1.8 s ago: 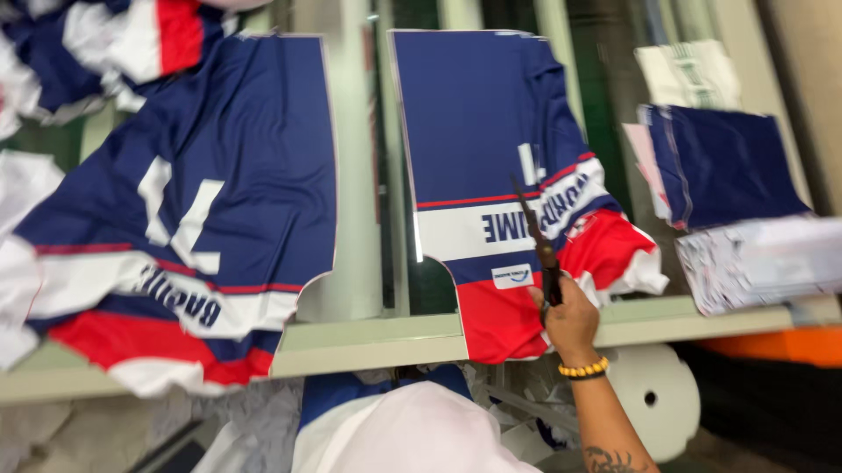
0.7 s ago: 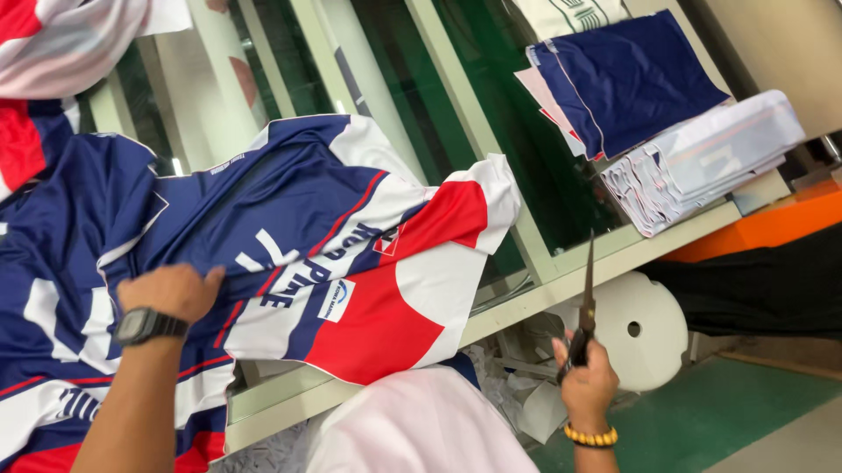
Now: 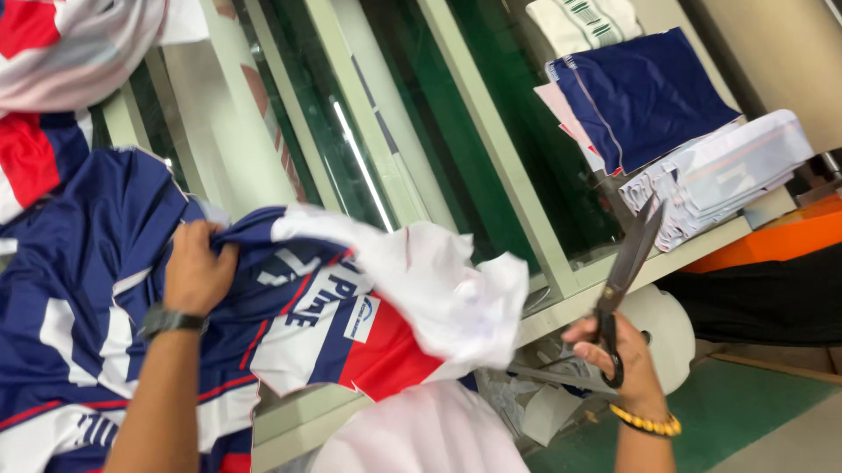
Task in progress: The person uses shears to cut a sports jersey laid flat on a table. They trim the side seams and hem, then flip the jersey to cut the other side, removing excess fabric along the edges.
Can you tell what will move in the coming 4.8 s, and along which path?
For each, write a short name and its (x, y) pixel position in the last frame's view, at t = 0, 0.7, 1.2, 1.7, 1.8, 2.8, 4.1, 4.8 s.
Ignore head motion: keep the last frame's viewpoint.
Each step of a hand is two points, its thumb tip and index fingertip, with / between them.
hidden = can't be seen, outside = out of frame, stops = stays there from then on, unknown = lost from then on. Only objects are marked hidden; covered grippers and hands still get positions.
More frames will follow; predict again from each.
large black shears: (614, 292) (380, 253) (375, 280) (487, 3) (506, 42) (496, 166) (571, 254) (574, 259)
navy, red and white NORD PRIME jersey panel: (335, 289) (334, 273) (316, 301) (368, 179) (369, 162) (322, 174) (362, 188) (356, 216)
left hand: (238, 245)/(223, 226) (259, 256)/(250, 242) (204, 332)/(202, 323) (288, 49)/outside (342, 120)/(308, 74) (310, 334)/(306, 323) (380, 389)/(376, 376) (327, 415)/(330, 416)
right hand: (580, 321)/(581, 311) (415, 284)/(421, 268) (421, 303)/(421, 288) (471, 22)/outside (491, 101)/(509, 70) (527, 198)/(531, 182) (562, 290)/(587, 281) (566, 296)/(591, 283)

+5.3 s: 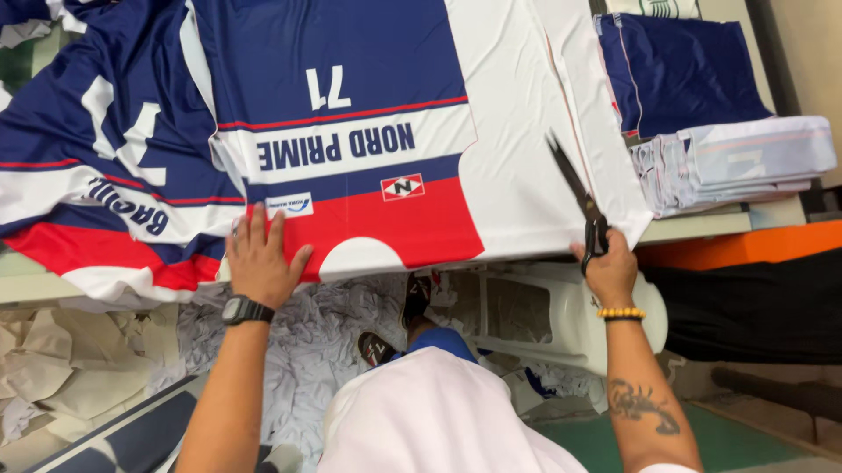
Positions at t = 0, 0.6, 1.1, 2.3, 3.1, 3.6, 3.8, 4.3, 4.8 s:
large black shears: (588, 206) (592, 217) (641, 240) (497, 352) (500, 324) (502, 322) (501, 325) (490, 330) (480, 314)
navy, red and white NORD PRIME jersey panel: (382, 118) (380, 158) (362, 148) (337, 150) (348, 165) (353, 164) (353, 168) (345, 170) (346, 167)
left hand: (305, 252)/(274, 219) (276, 185)/(241, 155) (275, 183)/(242, 154) (457, 260)/(460, 266) (474, 279)/(480, 282) (471, 277)/(479, 280) (457, 271)/(463, 270) (450, 276)/(456, 271) (451, 274)/(459, 276)
right hand: (571, 249)/(601, 239) (578, 250)/(609, 241) (598, 305)/(586, 274) (498, 401)/(497, 395) (503, 371)/(500, 364) (505, 371)/(502, 365) (504, 373)/(503, 367) (501, 377)/(498, 371) (492, 362)/(491, 358)

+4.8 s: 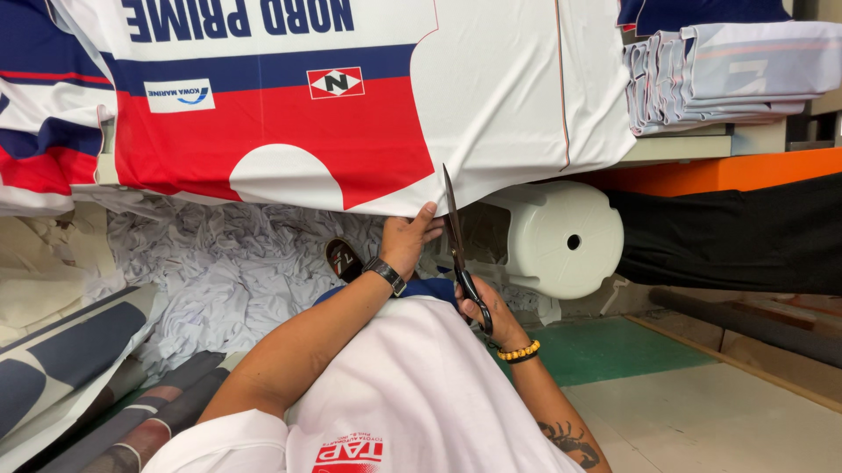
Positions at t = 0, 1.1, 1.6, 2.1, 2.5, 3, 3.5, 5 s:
large black shears: (457, 252) (454, 234) (453, 231) (449, 209) (448, 208) (449, 195) stops
left hand: (432, 203)/(436, 206) (434, 209)/(436, 204) (436, 210)/(439, 208) (437, 213)/(441, 210) (436, 212)/(440, 208) (436, 213)/(441, 210) (433, 214)/(442, 213) (435, 216)/(443, 233)
right hand: (465, 305)/(458, 297) (456, 280)/(455, 283) (451, 279)/(456, 286) (455, 253)/(453, 264) (449, 251)/(455, 267) (459, 232)/(454, 251) (449, 223)/(449, 245) (441, 212)/(429, 233)

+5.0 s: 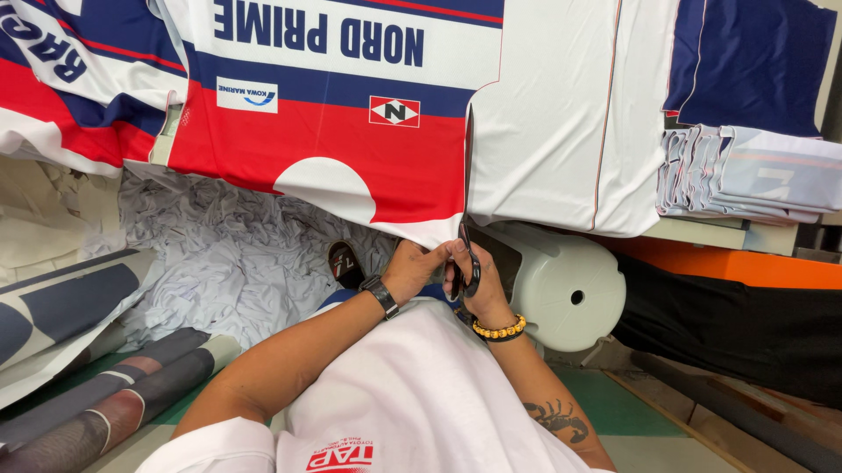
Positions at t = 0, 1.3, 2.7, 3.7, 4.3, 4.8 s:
large black shears: (466, 218) (456, 227) (423, 177) (406, 185) (397, 181) (390, 170)
navy, red and white NORD PRIME jersey panel: (382, 46) (372, 33) (357, 3) (360, 18) (363, 11) outside
left hand: (453, 243)/(457, 260) (417, 208)/(430, 211) (404, 132)/(396, 127) (397, 124)/(392, 119) (397, 120)/(394, 114) (394, 119)/(391, 112)
right hand: (459, 240)/(441, 256) (446, 252)/(444, 276) (415, 218)/(399, 234) (387, 211)/(373, 235) (376, 201)/(359, 225) (360, 195)/(345, 217)

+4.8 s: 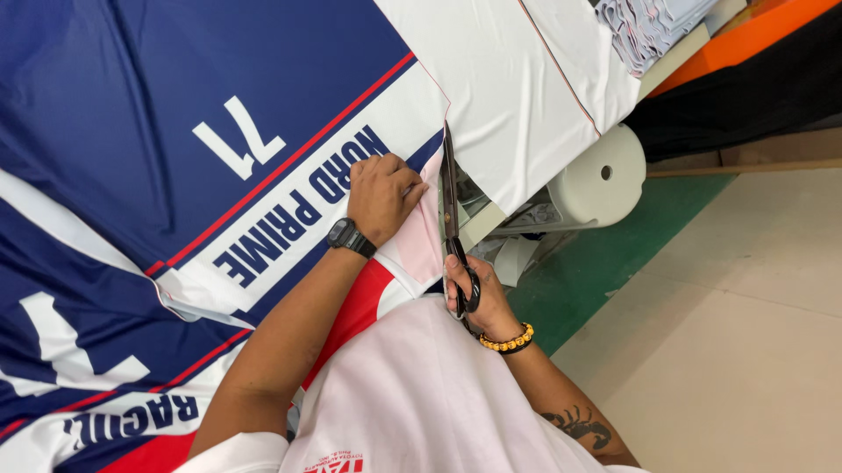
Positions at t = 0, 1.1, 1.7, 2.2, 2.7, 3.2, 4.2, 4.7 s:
large black shears: (450, 221) (425, 193) (423, 192) (421, 192) (417, 189) (419, 180) (423, 168) (439, 169)
navy, red and white NORD PRIME jersey panel: (335, 134) (321, 122) stops
left hand: (424, 188)/(417, 184) (412, 186)/(404, 183) (411, 183)/(404, 181) (410, 183)/(404, 181) (409, 179)/(403, 178) stops
right hand: (449, 257)/(449, 278) (421, 226)/(411, 251) (415, 224)/(408, 250) (412, 223)/(403, 247) (408, 219)/(399, 246) (419, 210)/(400, 235) (419, 195)/(401, 221) (441, 199)/(428, 225)

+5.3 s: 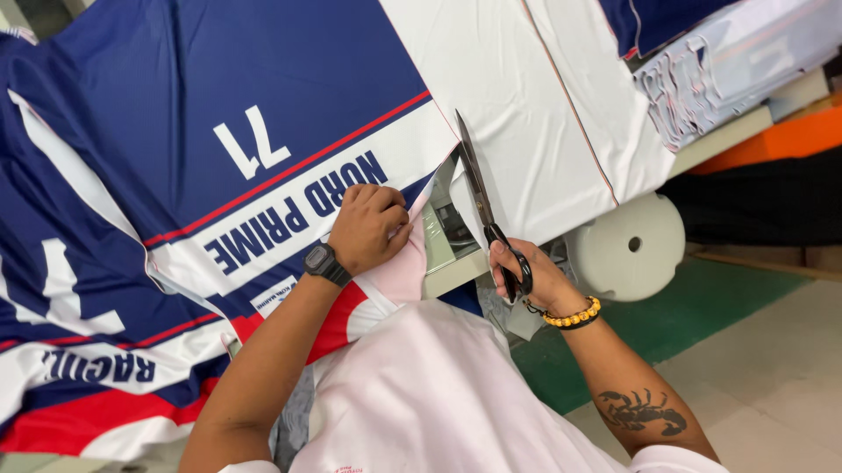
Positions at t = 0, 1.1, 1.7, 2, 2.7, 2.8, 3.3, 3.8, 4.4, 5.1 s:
large black shears: (484, 210) (498, 179) (499, 177) (498, 175) (494, 178) (491, 178) (475, 149) (472, 145) (457, 120) (441, 98)
navy, red and white NORD PRIME jersey panel: (335, 147) (331, 146) (334, 143) (334, 143) (330, 139) (329, 139) (321, 137) stops
left hand: (406, 224)/(400, 223) (424, 203)/(399, 172) (417, 208)/(400, 171) (413, 214)/(399, 168) (411, 210)/(397, 164) unknown
right hand: (494, 242)/(494, 266) (521, 211)/(523, 234) (524, 210)/(523, 233) (523, 209)/(522, 231) (507, 212)/(518, 234) (504, 213)/(517, 233) (494, 179)/(503, 204) (486, 176)/(499, 199) (475, 148)/(485, 174) (461, 118)/(468, 152)

